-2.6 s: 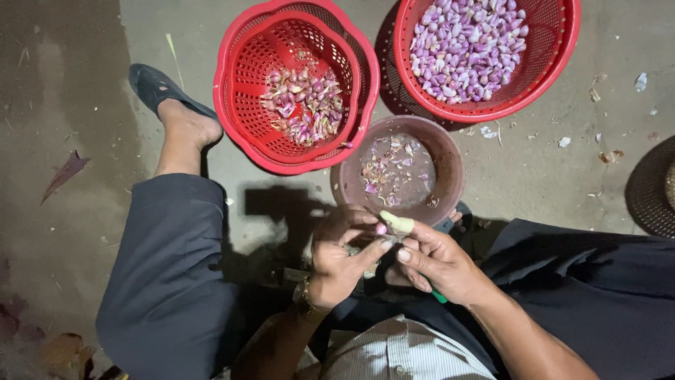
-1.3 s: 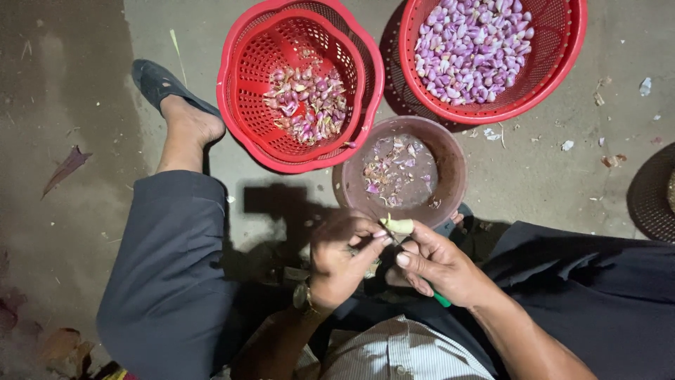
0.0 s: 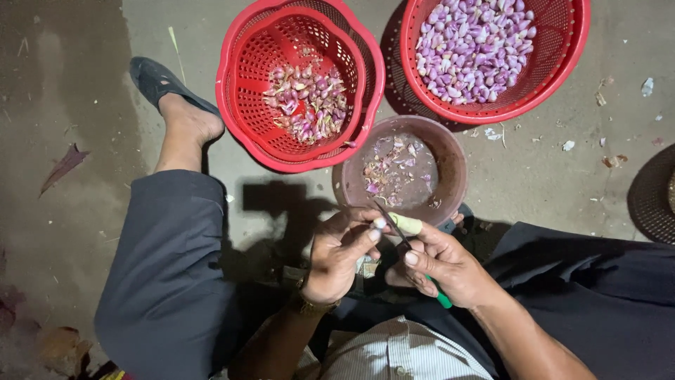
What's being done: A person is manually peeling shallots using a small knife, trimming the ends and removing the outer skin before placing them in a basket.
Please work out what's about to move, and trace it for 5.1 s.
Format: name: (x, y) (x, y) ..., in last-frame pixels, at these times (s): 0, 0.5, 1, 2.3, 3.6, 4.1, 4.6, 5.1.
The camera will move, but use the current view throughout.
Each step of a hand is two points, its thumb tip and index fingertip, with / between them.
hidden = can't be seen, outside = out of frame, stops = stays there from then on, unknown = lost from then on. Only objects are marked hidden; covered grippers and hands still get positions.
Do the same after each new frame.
small knife with green handle: (413, 254) (413, 264) (414, 263) (419, 249) (415, 256) (415, 256) (414, 252) (418, 229)
small pale purple shallot: (380, 223) (380, 227) (381, 226) (381, 224) (380, 224) (382, 226) (381, 223) (435, 124)
left hand: (377, 236)/(375, 218) (381, 239)/(375, 219) (382, 238)/(376, 217) (378, 237)/(373, 219) (377, 235)/(366, 222) (380, 239)/(369, 221) (378, 238)/(368, 219) (405, 145)/(393, 108)
right hand: (408, 256)/(387, 226) (408, 269)/(389, 220) (410, 268)/(390, 218) (412, 253)/(398, 206) (407, 260)/(387, 219) (409, 261)/(389, 229) (409, 254)/(391, 220) (409, 219)/(402, 190)

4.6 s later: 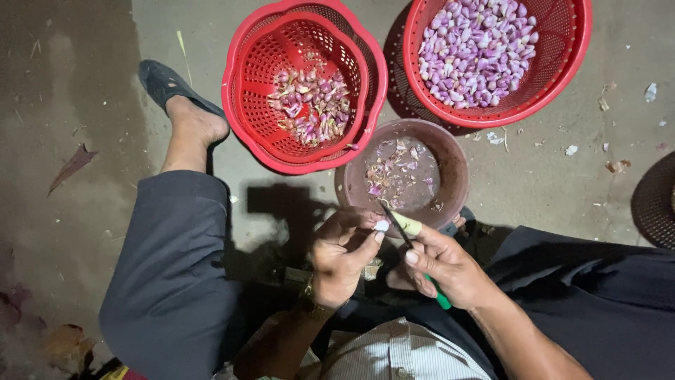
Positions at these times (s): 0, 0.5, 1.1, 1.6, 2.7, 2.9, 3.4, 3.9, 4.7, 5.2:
small knife with green handle: (415, 254) (419, 232) (419, 228) (421, 233) (415, 240) (415, 249) (405, 258) stops
small pale purple shallot: (382, 225) (435, 127) hidden hidden hidden hidden hidden hidden hidden hidden
slim purple shallot: hidden hidden hidden (392, 215) (394, 238) (371, 229) (365, 228) (369, 230) (376, 232) (377, 227)
round purple shallot: hidden hidden hidden hidden (368, 241) (347, 234) (349, 236) (356, 244) hidden hidden
left hand: (378, 240)/(369, 221) (405, 148)/(393, 111) (310, 128)/(312, 118) (385, 216)/(388, 197) (391, 249)/(391, 235) (377, 238)/(374, 222) (375, 243)/(366, 227) (383, 244)/(374, 236) (372, 235)/(369, 225) (378, 240)/(370, 219)
right hand: (409, 256)/(392, 222) (410, 221)/(403, 193) (408, 226)/(406, 188) (401, 222)/(420, 173) (407, 242)/(404, 197) (410, 252)/(396, 211) (402, 272)/(386, 225) (403, 265)/(386, 230) (405, 265)/(387, 228) (406, 268)/(388, 224)

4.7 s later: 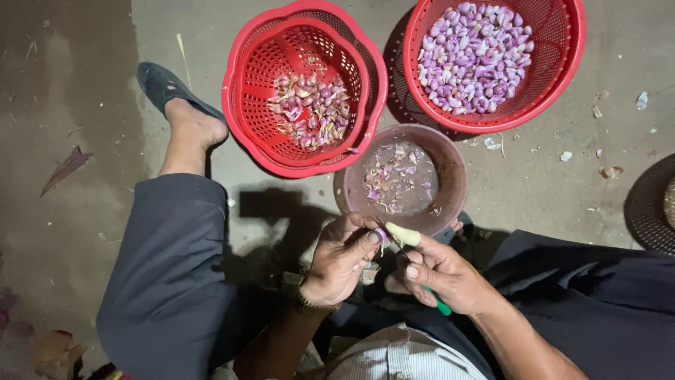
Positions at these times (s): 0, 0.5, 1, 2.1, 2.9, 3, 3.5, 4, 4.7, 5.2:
small knife with green handle: (411, 266) (412, 266) (414, 267) (418, 259) (412, 266) (412, 266) (428, 247) (416, 247) (406, 262) (408, 261)
slim purple shallot: (380, 236) (381, 231) (384, 235) (384, 232) (382, 232) (383, 233) (456, 144) hidden hidden hidden
round purple shallot: hidden hidden hidden hidden hidden hidden (438, 170) (371, 218) (372, 231) (379, 237)
left hand: (376, 240)/(374, 230) (382, 245)/(374, 224) (383, 247)/(375, 232) (378, 243)/(378, 225) (380, 242)/(372, 229) (381, 243)/(373, 231) (452, 139)/(449, 150) (376, 230)/(375, 210) (375, 241)/(368, 225) (384, 247)/(375, 237)
right hand: (408, 270)/(390, 232) (410, 274)/(391, 229) (410, 270)/(393, 233) (414, 263)/(395, 227) (406, 276)/(390, 228) (405, 272)/(389, 230) (424, 220)/(423, 191) (414, 243)/(397, 206) (401, 272)/(386, 226) (403, 270)/(386, 228)

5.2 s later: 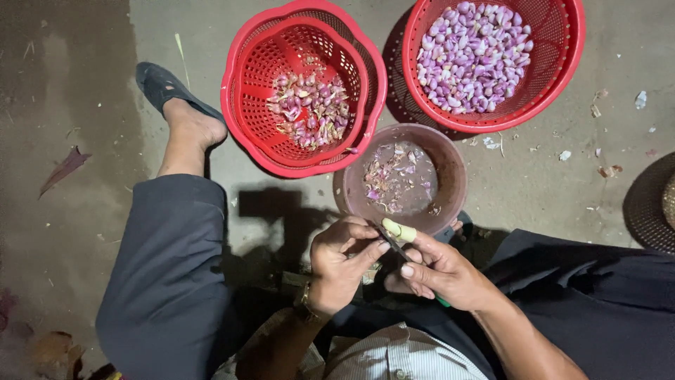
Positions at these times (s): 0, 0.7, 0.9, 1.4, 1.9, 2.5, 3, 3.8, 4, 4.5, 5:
small knife with green handle: (409, 262) (415, 264) (410, 264) (418, 255) (414, 262) (414, 262) (418, 255) (428, 235) (426, 235) (417, 234) (423, 237)
round purple shallot: (380, 239) (373, 224) (376, 232) (384, 233) (382, 230) (384, 231) (382, 226) (406, 168) hidden hidden hidden
left hand: (385, 248)/(376, 238) (364, 234)/(363, 216) (381, 245)/(368, 225) (384, 244)/(384, 229) (378, 241)/(373, 225) (381, 243)/(376, 227) (375, 239)/(379, 217) (390, 175)/(392, 153) (342, 121)/(338, 109) (302, 136)/(306, 140) (328, 152)/(330, 141)
right hand: (404, 271)/(387, 229) (412, 267)/(397, 220) (406, 274)/(391, 230) (413, 257)/(401, 222) (411, 269)/(391, 235) (410, 265)/(392, 233) (413, 259)/(398, 223) (422, 223)/(415, 194) (417, 226)/(406, 204) (408, 230)/(400, 199) (410, 237)/(411, 194)

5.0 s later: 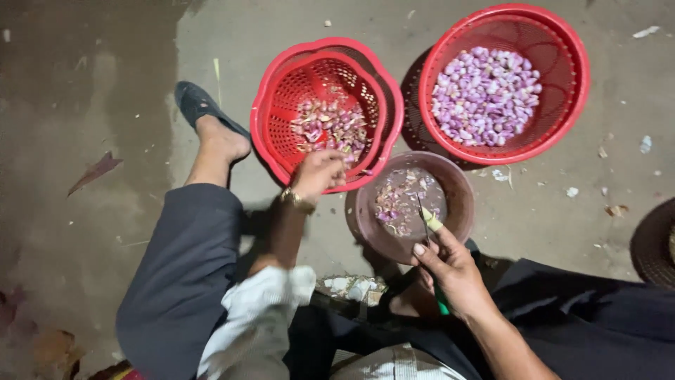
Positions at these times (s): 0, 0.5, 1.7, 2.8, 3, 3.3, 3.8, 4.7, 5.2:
small knife with green handle: (430, 253) (436, 259) (430, 273) (423, 280) (428, 271) (421, 278) (428, 287) (424, 276) (425, 272)
pink-purple shallot: hidden (412, 252) (394, 246) (399, 252) (393, 241) (392, 244) (400, 256) (398, 246) (398, 242)
left hand: (345, 168)/(346, 158) (400, 253)/(402, 241) (396, 257)/(398, 240) (399, 261)/(393, 246) (389, 249)/(391, 231) (394, 253)/(386, 239) (402, 261)/(397, 253) (394, 254)/(393, 239) (396, 255)/(393, 237)
right hand: (418, 251)/(421, 212) (412, 262)/(425, 215) (420, 270)/(414, 223) (417, 282)/(403, 248) (425, 276)/(412, 244) (415, 289)/(403, 248) (422, 285)/(409, 251) (421, 279)/(402, 254) (422, 276)/(411, 244)

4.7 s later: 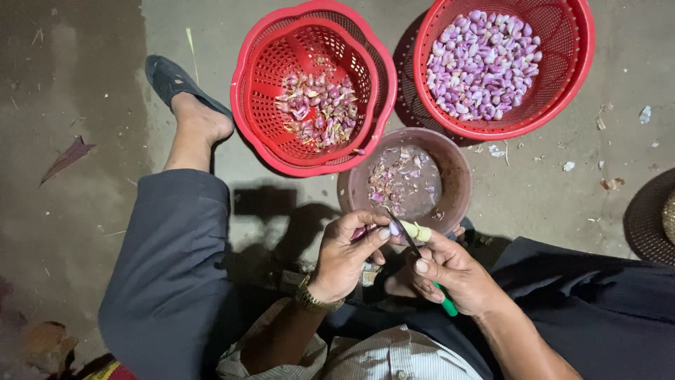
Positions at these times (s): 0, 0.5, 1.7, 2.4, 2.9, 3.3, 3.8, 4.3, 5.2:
small knife with green handle: (420, 260) (421, 255) (423, 246) (414, 260) (411, 262) (412, 264) (414, 262) (420, 270) (423, 264)
magenta shallot: (371, 235) (370, 231) hidden (383, 227) (381, 232) (380, 237) (388, 239) (382, 226) (398, 242)
dark red shallot: (358, 233) (358, 237) (363, 213) (358, 226) (355, 236) (354, 241) (361, 249) stops
left hand: (388, 238)/(386, 222) (390, 239)/(387, 220) (398, 209)/(399, 192) (382, 236)/(380, 222) (385, 243)/(377, 226) (388, 247)/(378, 233) (392, 247)/(384, 237) (381, 234)/(378, 222) (396, 249)/(392, 238)
right hand: (418, 263)/(396, 237) (418, 260)/(405, 226) (419, 236)/(418, 198) (414, 262)/(390, 234) (410, 273)/(394, 231) (411, 276)/(394, 232) (411, 268)/(396, 235) (418, 273)/(403, 233) (415, 259)/(403, 230)

